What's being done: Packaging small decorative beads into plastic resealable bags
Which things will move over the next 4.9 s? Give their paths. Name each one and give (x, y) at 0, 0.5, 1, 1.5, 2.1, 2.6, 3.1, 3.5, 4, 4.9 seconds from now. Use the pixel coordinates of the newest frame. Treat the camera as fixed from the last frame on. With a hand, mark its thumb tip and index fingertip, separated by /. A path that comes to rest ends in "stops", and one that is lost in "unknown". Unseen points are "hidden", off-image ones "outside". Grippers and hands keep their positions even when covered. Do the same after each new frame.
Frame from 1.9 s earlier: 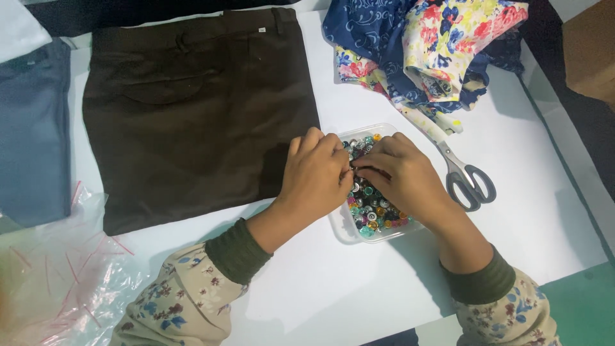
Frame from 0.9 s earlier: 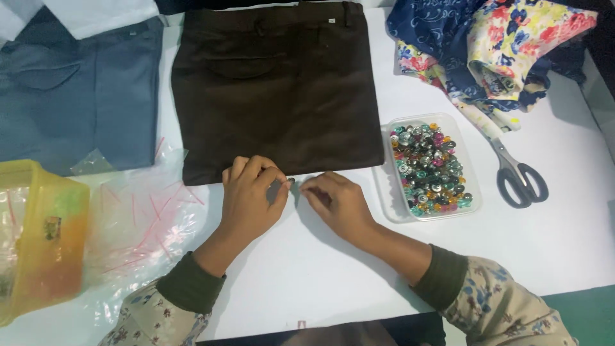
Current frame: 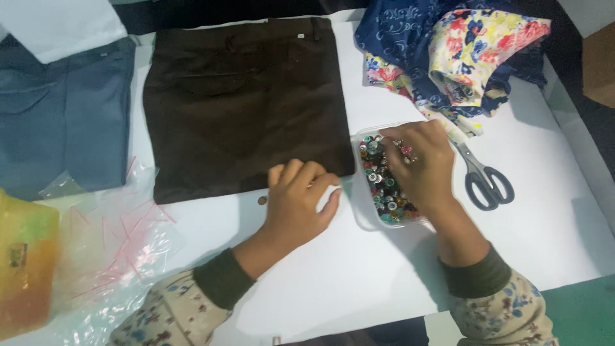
dark silvery bead: hidden hidden hidden hidden hidden hidden hidden hidden (375, 159) (268, 199)
left hand: (337, 193)/(335, 186) (381, 163)/(381, 160) (385, 158)/(389, 152) (377, 159)/(385, 154) (380, 154)/(388, 146) (380, 151)/(389, 144) (395, 138)/(397, 133) (385, 137)/(389, 125) (373, 161)/(379, 153) (260, 205)/(263, 205)
right hand: (387, 140)/(383, 134) (413, 145)/(409, 138) (410, 144)/(411, 138) (401, 141)/(404, 141) (396, 154)/(395, 146) (394, 150)/(396, 148) (395, 142)/(397, 139) (388, 159)/(388, 159) (381, 177)/(383, 170) (298, 223)/(294, 226)

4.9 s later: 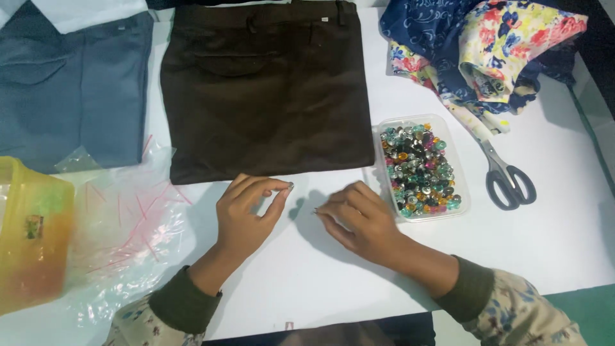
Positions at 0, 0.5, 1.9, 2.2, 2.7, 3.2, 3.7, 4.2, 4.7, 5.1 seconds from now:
dark silvery bead: (315, 210) (291, 196) stops
left hand: (283, 189)/(287, 190) (275, 193)/(278, 191) (419, 183)/(426, 177) (415, 177)/(418, 174) (417, 145)/(419, 145) (408, 152)/(416, 143) (438, 164)/(446, 162) (437, 170)/(433, 170) (427, 163)/(421, 162) (425, 161)/(420, 161)
right hand: (322, 210)/(319, 212) (296, 195)/(297, 193) (446, 193)/(439, 173) (432, 187)/(433, 168) (437, 154)/(436, 142) (440, 151)/(432, 138) (454, 167)/(448, 159) (451, 171)/(452, 160) (448, 173)/(450, 165) (443, 177)/(445, 166)

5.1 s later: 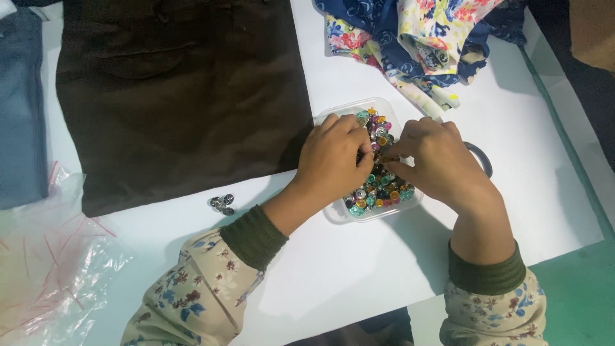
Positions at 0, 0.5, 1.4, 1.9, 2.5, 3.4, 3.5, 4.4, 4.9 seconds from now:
dark silvery bead: hidden (372, 149) (214, 218) (221, 222) stops
dark silvery bead: hidden (383, 147) (249, 240) (224, 224) (230, 220) (239, 215) stops
left hand: (366, 153)/(361, 155) (366, 149)/(362, 153) (209, 226)/(205, 227) (214, 229)/(214, 228) (226, 231)/(220, 221) (345, 154)/(347, 151) (346, 153)/(346, 149) (355, 163)/(356, 162) (353, 160)/(356, 154)
right hand: (387, 168)/(389, 156) (389, 153)/(392, 143) (249, 241)/(246, 241) (226, 222)/(231, 219) (235, 235)/(234, 231) (370, 166)/(369, 150) (371, 165)/(369, 150) (375, 162)/(375, 151) (376, 158)/(373, 149)

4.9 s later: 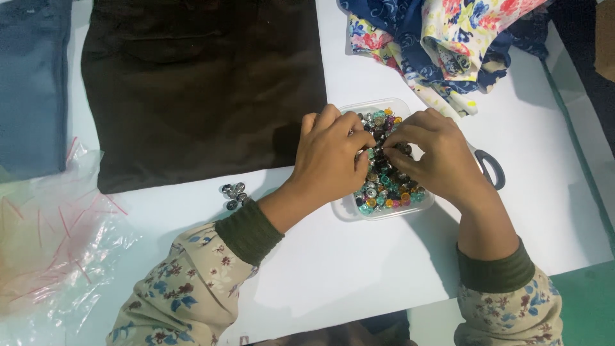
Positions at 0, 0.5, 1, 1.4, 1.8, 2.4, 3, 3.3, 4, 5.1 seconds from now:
dark silvery bead: hidden (366, 149) (224, 204) (232, 217) (228, 213) hidden hidden hidden hidden hidden
dark silvery bead: hidden (376, 142) (248, 223) (239, 213) (235, 212) (235, 213) hidden hidden hidden hidden
left hand: (363, 154)/(367, 149) (359, 153)/(358, 152) (221, 203)/(217, 205) (227, 221)/(224, 220) (222, 215)/(220, 214) (218, 214)/(212, 208) (220, 218)/(216, 209) (220, 220)/(217, 206) (27, 267)/outside (96, 242)/(83, 231)
right hand: (386, 156)/(383, 146) (377, 143)/(381, 136) (252, 223)/(248, 225) (243, 213)/(245, 211) (241, 212)/(241, 208) (248, 210)/(246, 206) (246, 209)/(245, 206) (248, 210)/(244, 202) (117, 304)/(97, 308) (126, 231)/(117, 220)

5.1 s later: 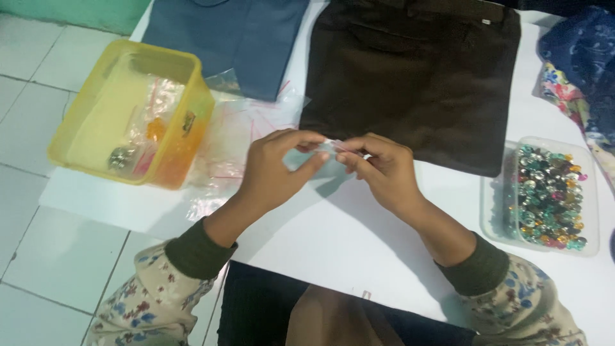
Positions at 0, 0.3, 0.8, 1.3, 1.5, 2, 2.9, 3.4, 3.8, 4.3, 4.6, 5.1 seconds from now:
small clear resealable bag: (330, 151) (394, 138) (387, 157) (383, 153) (385, 155) (384, 162) (382, 156) (379, 134) (382, 140) (381, 143) (383, 144) (393, 168)
left hand: (325, 155)/(324, 143) (396, 137)/(391, 129) (392, 154)/(393, 151) (379, 156)/(370, 156) (379, 158)/(369, 158) (378, 159)/(380, 159) (391, 178)/(397, 132) (388, 152)/(380, 113) (394, 160)/(388, 121) (394, 163)/(390, 124) (395, 165)/(390, 123) (408, 191)/(408, 141)
right hand: (340, 157)/(339, 147) (398, 145)/(415, 120) (390, 161)/(400, 136) (391, 160)/(391, 149) (389, 161)/(393, 163) (394, 163)/(396, 161) (395, 169)/(390, 166) (400, 186)/(394, 175) (400, 192)/(397, 187) (397, 202)/(396, 200) (399, 205)/(397, 201) (407, 169)/(409, 159)

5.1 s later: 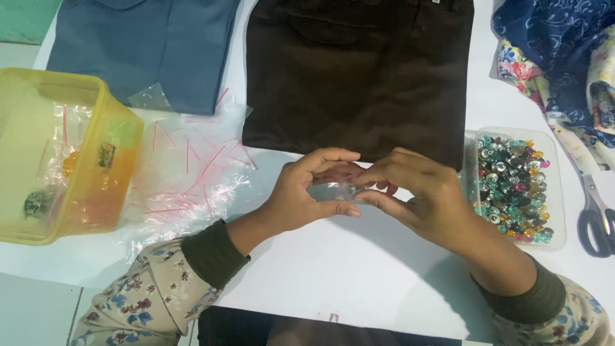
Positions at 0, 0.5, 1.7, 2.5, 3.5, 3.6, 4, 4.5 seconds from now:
small clear resealable bag: (342, 189) (333, 167) (335, 168) (348, 190) (332, 155) (332, 155) (337, 160) (346, 177)
left hand: (361, 215)/(356, 157) (349, 188)/(334, 134) (350, 188)/(335, 137) (361, 219)/(355, 153) (340, 175)/(319, 123) (340, 176)/(319, 123) (347, 184)/(326, 126) (359, 197)/(343, 139)
right hand: (355, 193)/(355, 183) (359, 197)/(355, 188) (351, 206)/(348, 197) (364, 195)/(365, 173) (360, 190)/(360, 180) (364, 192)/(363, 184) (364, 192)/(363, 185) (365, 170)/(366, 152)

